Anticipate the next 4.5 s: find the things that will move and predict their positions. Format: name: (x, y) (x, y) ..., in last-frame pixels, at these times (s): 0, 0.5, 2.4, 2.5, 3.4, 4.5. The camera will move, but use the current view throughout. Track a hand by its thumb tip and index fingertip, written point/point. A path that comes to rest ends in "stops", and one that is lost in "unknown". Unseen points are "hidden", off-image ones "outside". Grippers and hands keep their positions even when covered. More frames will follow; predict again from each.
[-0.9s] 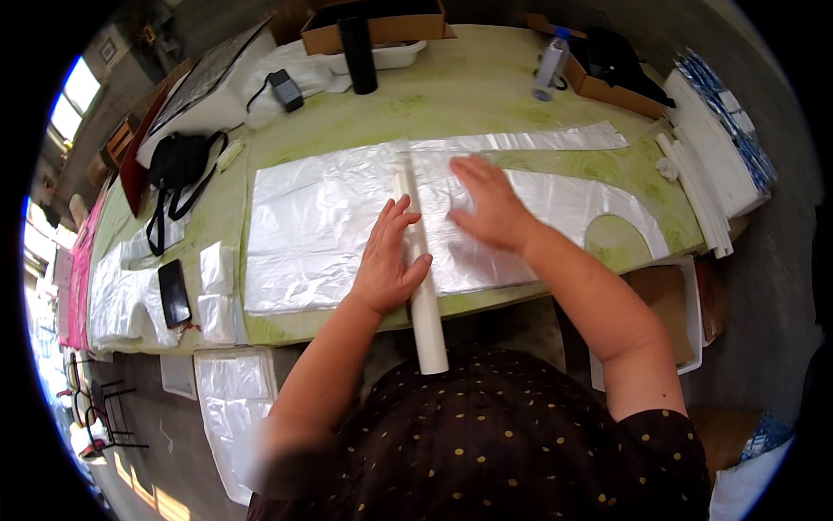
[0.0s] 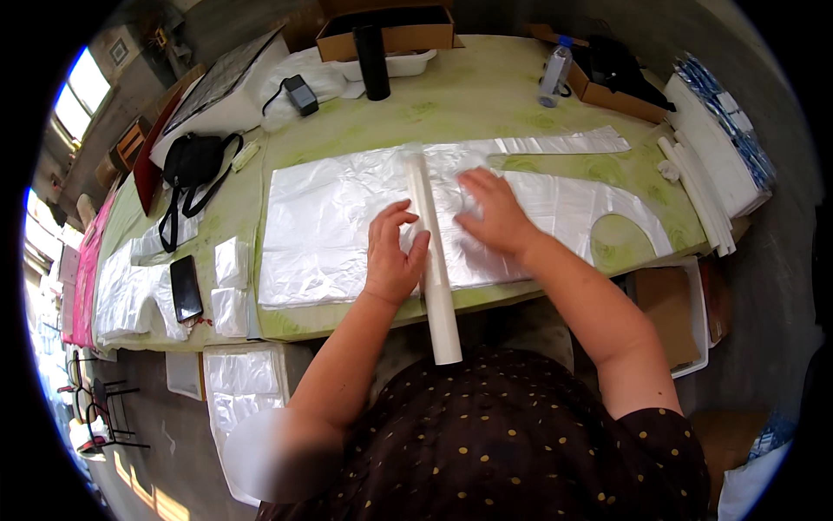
white tube wrapped in plastic film: (432, 255) (420, 255) (437, 253) (445, 251) (438, 242) (473, 271)
left hand: (423, 234)/(413, 218) (421, 244)/(418, 236) (460, 268)/(411, 218) (471, 289)/(429, 232) (465, 260)/(405, 225) (407, 179)/(406, 182)
right hand: (456, 221)/(459, 181) (450, 309)/(445, 302) (451, 356)/(466, 273) (455, 351)/(471, 272) (481, 365)/(485, 291) (522, 362)/(528, 303)

